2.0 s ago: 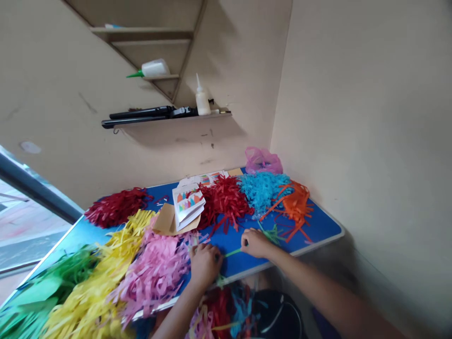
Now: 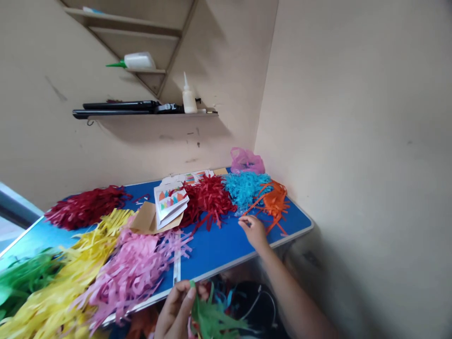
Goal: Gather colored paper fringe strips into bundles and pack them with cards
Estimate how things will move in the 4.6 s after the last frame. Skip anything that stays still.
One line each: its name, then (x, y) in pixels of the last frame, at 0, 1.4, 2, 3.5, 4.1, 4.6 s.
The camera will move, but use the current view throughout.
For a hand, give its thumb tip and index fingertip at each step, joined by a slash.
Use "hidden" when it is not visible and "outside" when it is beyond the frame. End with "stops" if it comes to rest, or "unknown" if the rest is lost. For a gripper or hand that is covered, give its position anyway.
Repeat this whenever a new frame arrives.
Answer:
light green paper fringe tassel: (210, 317) hidden (210, 331) (207, 332) (211, 336) outside
white string: hidden hidden hidden hidden (232, 302) (245, 300)
right hand: (238, 227)/(235, 228) (237, 213)/(238, 209) (216, 282)/(214, 285) (221, 296)/(219, 304) (225, 297)/(220, 301) (249, 303)/(246, 312)

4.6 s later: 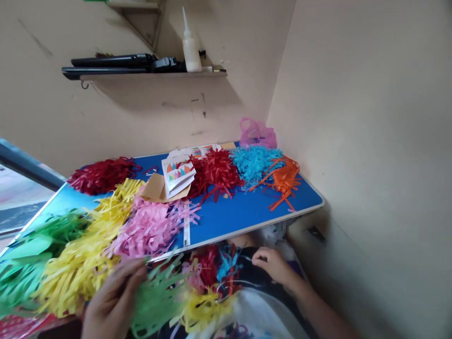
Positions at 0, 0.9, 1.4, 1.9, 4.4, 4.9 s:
light green paper fringe tassel: (155, 297) (214, 291) (215, 290) (219, 287) hidden hidden
pile of orange paper fringe: (285, 177) (285, 177) (285, 177) (285, 177) (286, 166) (296, 152)
white string: (247, 259) (223, 265) (224, 264) (225, 265) hidden hidden
left hand: (169, 268)/(166, 262) (220, 268)/(219, 266) (220, 266)/(218, 264) (222, 268)/(220, 267) unknown
right hand: (251, 262)/(248, 268) (225, 269)/(223, 268) (227, 264)/(230, 270) (227, 270)/(227, 274) (295, 153)/(297, 150) (306, 122)/(308, 120)

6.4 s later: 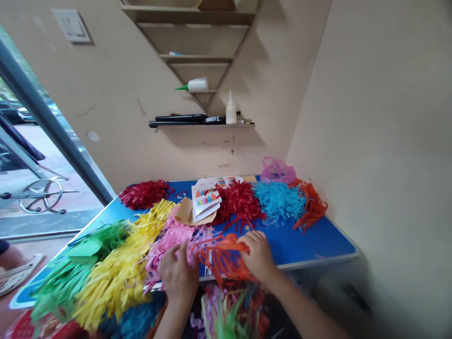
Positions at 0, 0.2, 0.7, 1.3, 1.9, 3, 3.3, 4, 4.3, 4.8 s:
orange fringed paper strip: (226, 256) (234, 265) (202, 238) (244, 247) (233, 251) (242, 251) (242, 251) (246, 247) stops
left hand: (196, 253)/(193, 242) (221, 262)/(229, 247) (188, 252)/(197, 241) (238, 262)/(246, 256) (219, 260)/(214, 262) (233, 247)/(232, 252) (233, 248)/(230, 252) (237, 247)/(240, 250) (236, 257)/(241, 252) (235, 251)/(238, 249)
right hand: (242, 246)/(237, 248) (241, 250)/(234, 254) (184, 289)/(183, 258) (290, 224)/(285, 220) (253, 264)/(249, 265) (250, 244)/(254, 250) (251, 246)/(254, 249) (255, 240)/(253, 237) (258, 256)/(251, 253) (254, 252)/(249, 245)

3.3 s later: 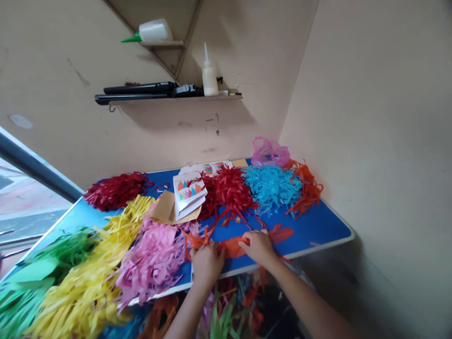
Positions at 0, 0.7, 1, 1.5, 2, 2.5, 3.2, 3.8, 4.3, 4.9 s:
orange fringed paper strip: (232, 248) (236, 244) (233, 244) (233, 243) (233, 240) (232, 238) (233, 238) (232, 236) (232, 240) (231, 242)
left hand: (222, 247)/(219, 250) (226, 246)/(229, 247) (225, 257)/(230, 251) (224, 250)/(228, 246) (220, 239)/(221, 247) (222, 237)/(223, 238) (226, 242)/(227, 244) (223, 241)/(225, 243) (218, 245)/(221, 248) (220, 243)/(219, 247)
right hand: (241, 241)/(245, 244) (246, 236)/(244, 232) (249, 252)/(242, 249) (245, 249)/(240, 241) (241, 233)/(244, 237) (239, 233)/(243, 230) (240, 234)/(240, 236) (241, 233)/(239, 235) (243, 235)/(246, 239) (244, 233)/(247, 236)

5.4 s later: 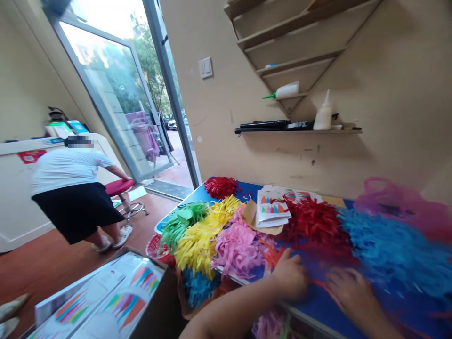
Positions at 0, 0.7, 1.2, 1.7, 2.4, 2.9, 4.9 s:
orange fringed paper strip: (318, 282) (313, 285) (319, 284) (318, 276) outside outside (303, 326)
left hand: (308, 287)/(304, 286) (301, 282)/(300, 286) (305, 273)/(303, 277) (312, 275)/(314, 283) (323, 328)/(335, 331) (313, 314)/(314, 318) (285, 329)/(291, 330)
right hand: (330, 286)/(324, 290) (333, 292)/(326, 295) (333, 283)/(336, 290) (328, 285)/(325, 291) (335, 333)/(334, 336) (366, 289)/(363, 293) outside

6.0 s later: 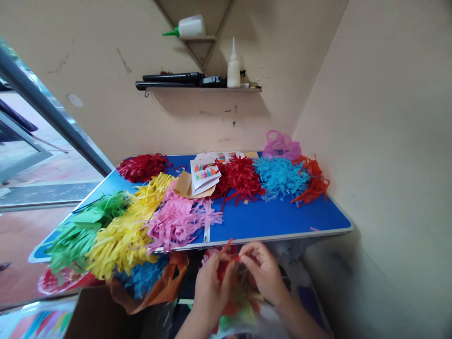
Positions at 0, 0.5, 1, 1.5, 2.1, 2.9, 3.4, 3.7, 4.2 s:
orange fringed paper strip: (230, 273) (227, 272) (227, 275) (233, 274) (201, 262) (242, 276) (244, 294) (241, 295) (242, 298)
white string: hidden hidden hidden hidden (270, 283) (290, 252) (255, 259) (250, 262) (253, 268)
left hand: (234, 261)/(234, 263) (239, 269)/(239, 267) (239, 266)/(240, 267) (241, 267)/(244, 271) (218, 249)/(214, 247) (246, 259)/(241, 265) (249, 266)/(248, 259) unknown
right hand: (241, 256)/(241, 256) (238, 265)/(243, 267) (244, 261)/(243, 266) (247, 265)/(241, 269) (279, 276)/(278, 281) (375, 235)/(363, 240) (257, 259)/(251, 273) (254, 266)/(248, 281) (257, 267)/(265, 287)

